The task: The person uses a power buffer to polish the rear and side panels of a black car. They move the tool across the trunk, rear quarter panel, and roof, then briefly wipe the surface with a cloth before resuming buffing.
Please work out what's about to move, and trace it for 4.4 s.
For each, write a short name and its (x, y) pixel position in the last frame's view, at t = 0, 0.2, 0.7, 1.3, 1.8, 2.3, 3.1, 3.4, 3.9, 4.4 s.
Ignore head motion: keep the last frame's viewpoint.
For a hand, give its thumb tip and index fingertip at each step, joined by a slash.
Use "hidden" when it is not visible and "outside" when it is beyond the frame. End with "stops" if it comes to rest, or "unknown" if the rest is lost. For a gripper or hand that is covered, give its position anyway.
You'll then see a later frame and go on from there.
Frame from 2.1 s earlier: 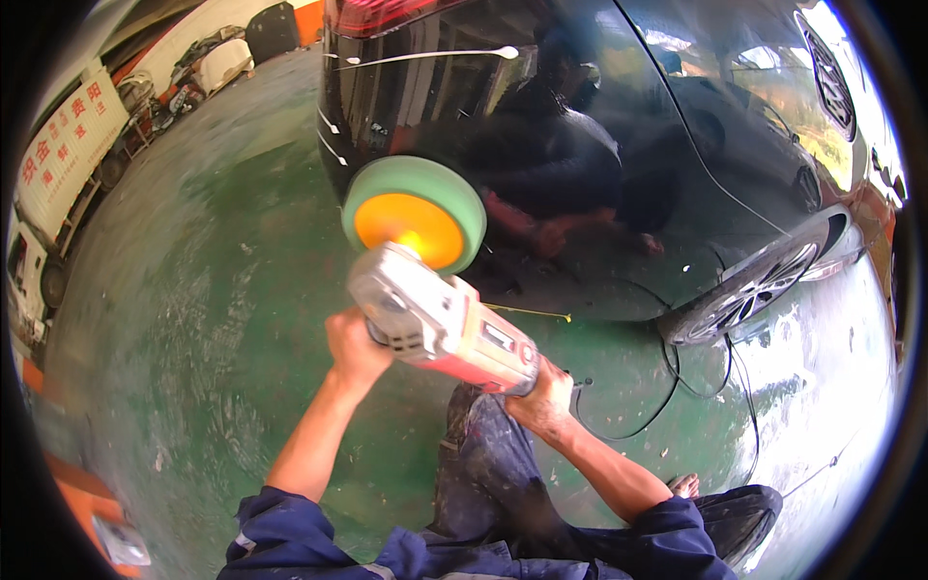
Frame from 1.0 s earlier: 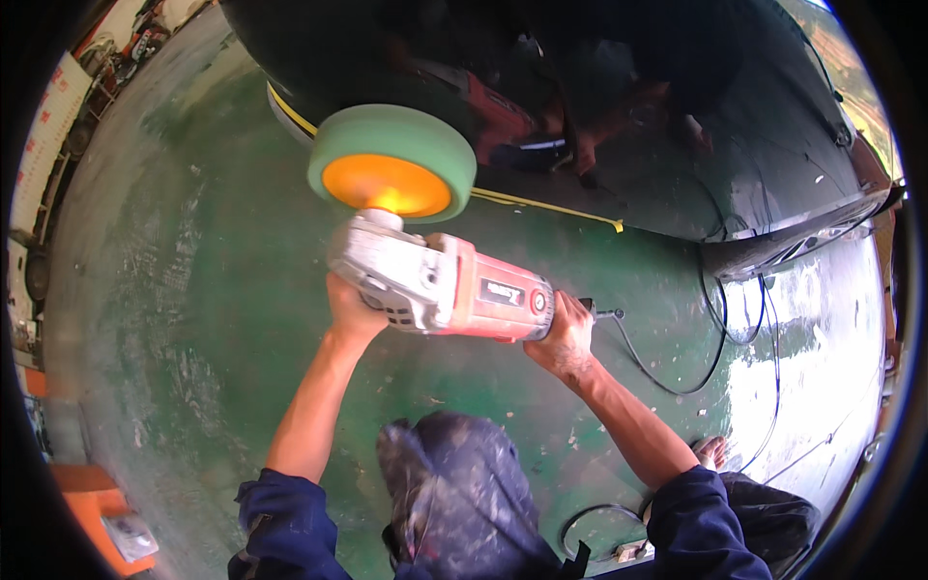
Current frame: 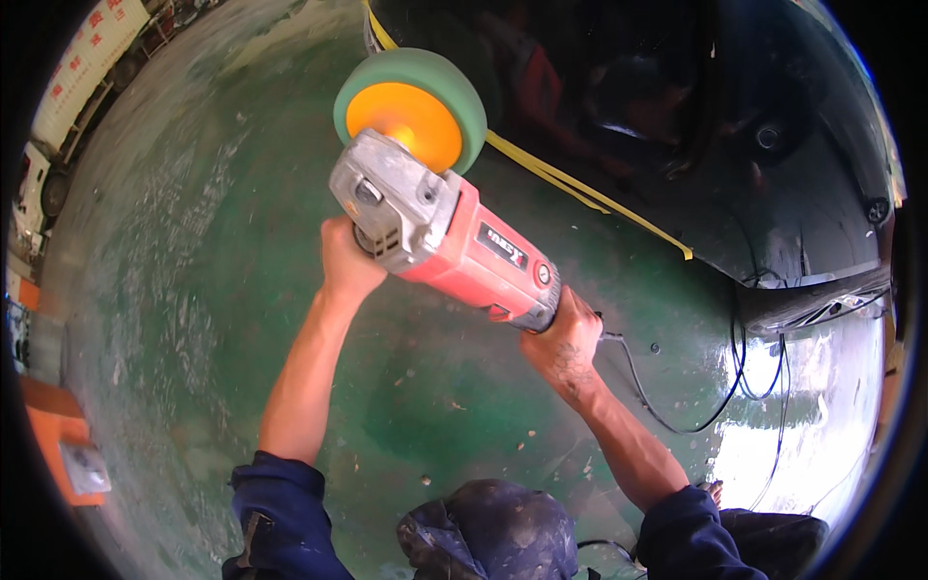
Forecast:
red power buffer with green foam pad: (432, 215) (510, 243) (407, 185) (502, 242) (370, 112) (559, 209) (557, 263) (600, 290) (540, 262) (496, 259)
left hand: (412, 237)/(397, 222) (470, 267)/(456, 251) (384, 200)/(371, 197) (464, 269)/(449, 261) (352, 130)/(341, 127) (501, 237)/(486, 223) (532, 289)/(527, 271) (570, 318)/(563, 310) (514, 289)/(504, 277) (484, 283)/(475, 272)
right hand: (538, 318)/(553, 305) (573, 333)/(592, 318) (525, 293)/(541, 280) (564, 345)/(585, 335) (518, 254)/(535, 245) (598, 323)/(617, 298) (634, 353)/(647, 340) (649, 370)/(661, 355) (614, 367)/(629, 358) (603, 349)/(615, 340)

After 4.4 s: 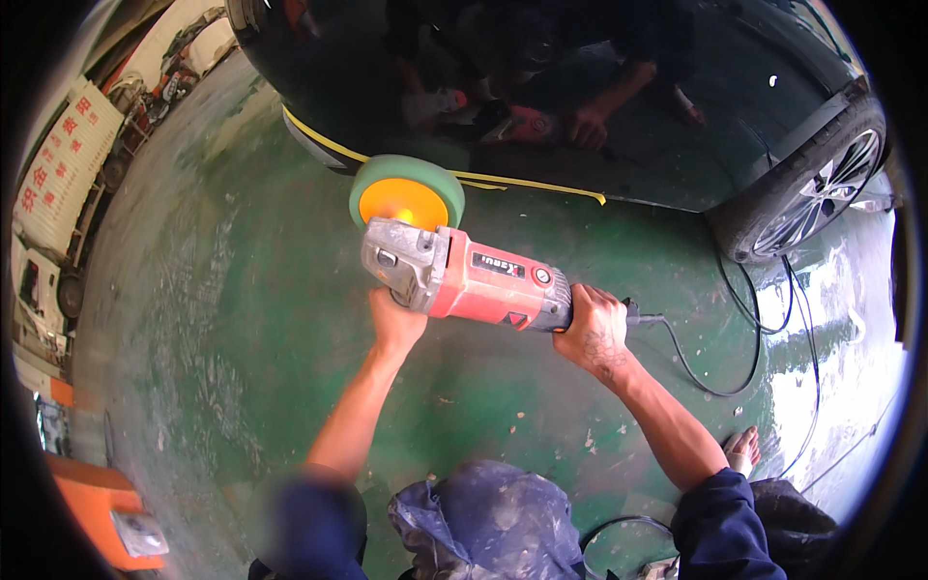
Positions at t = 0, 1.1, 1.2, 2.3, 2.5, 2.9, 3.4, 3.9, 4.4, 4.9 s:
red power buffer with green foam pad: (439, 261) (446, 249) (445, 247) (649, 267) (629, 271) (559, 269) (651, 257) (554, 215) (566, 206) (535, 173)
left hand: (434, 284)/(426, 277) (430, 274)/(418, 263) (432, 275)/(420, 264) (628, 293)/(635, 275) (610, 295)/(619, 274) (561, 291)/(570, 282) (633, 294)/(626, 283) (543, 258)/(555, 241) (528, 268)/(526, 250) (512, 228)/(507, 193)
right hand: (568, 320)/(577, 307) (565, 325)/(577, 308) (567, 326)/(579, 309) (693, 310)/(712, 295) (671, 310)/(692, 295) (634, 315)/(653, 299) (672, 289)/(659, 269) (576, 314)/(587, 287) (581, 315)/(589, 289) (567, 314)/(581, 285)

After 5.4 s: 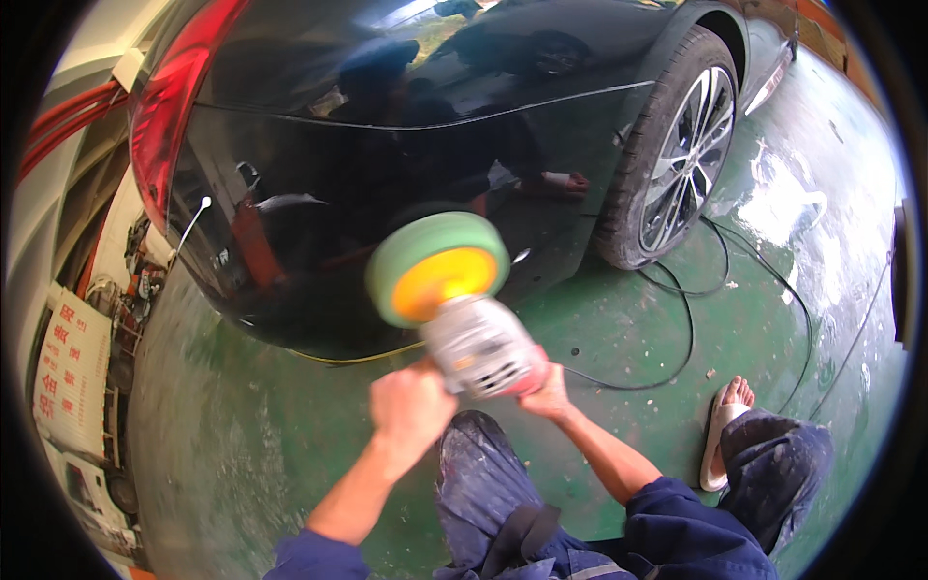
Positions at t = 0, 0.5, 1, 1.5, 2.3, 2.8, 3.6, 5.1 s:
red power buffer with green foam pad: (471, 328) (501, 330) (399, 376) (539, 311) (474, 308) (476, 266) (565, 243) (310, 298)
left hand: (441, 384)/(435, 378) (473, 388)/(467, 383) (382, 418)/(374, 413) (498, 368)/(492, 359) (450, 364)/(442, 354) (457, 326)/(450, 300) (521, 298)/(523, 295) (265, 355)/(253, 331)
right hand: (505, 385)/(501, 368) (511, 394)/(509, 378) (454, 412)/(453, 390) (515, 385)/(516, 371) (497, 381)/(500, 359) (536, 360)/(533, 337) (533, 359)/(538, 337) (441, 405)/(444, 375)

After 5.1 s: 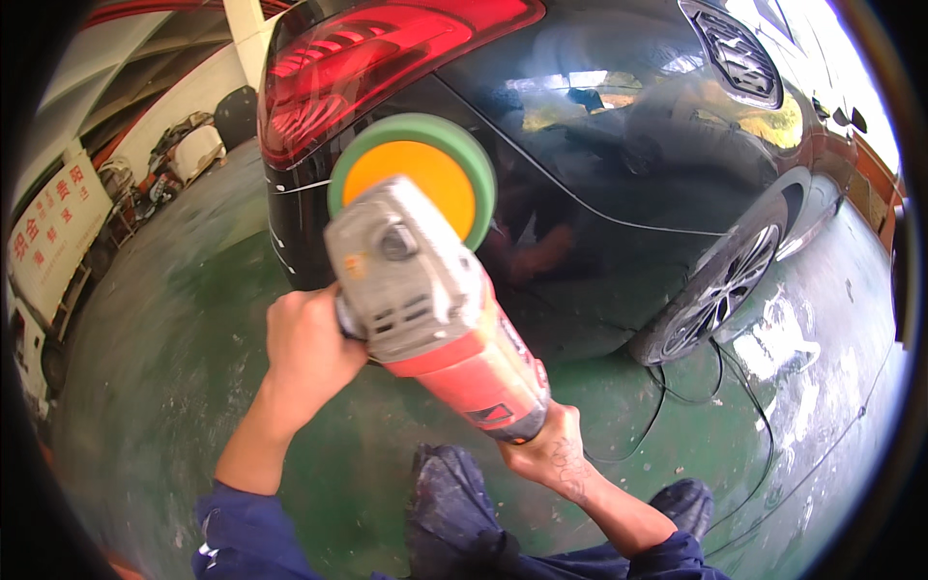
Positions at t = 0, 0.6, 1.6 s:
red power buffer with green foam pad: (423, 290) (402, 312) (356, 309)
left hand: (357, 326)/(358, 297) (349, 347)/(339, 333) (300, 333)/(293, 307)
right hand: (497, 428)/(507, 402) (476, 426)/(478, 407) (402, 453)/(412, 435)

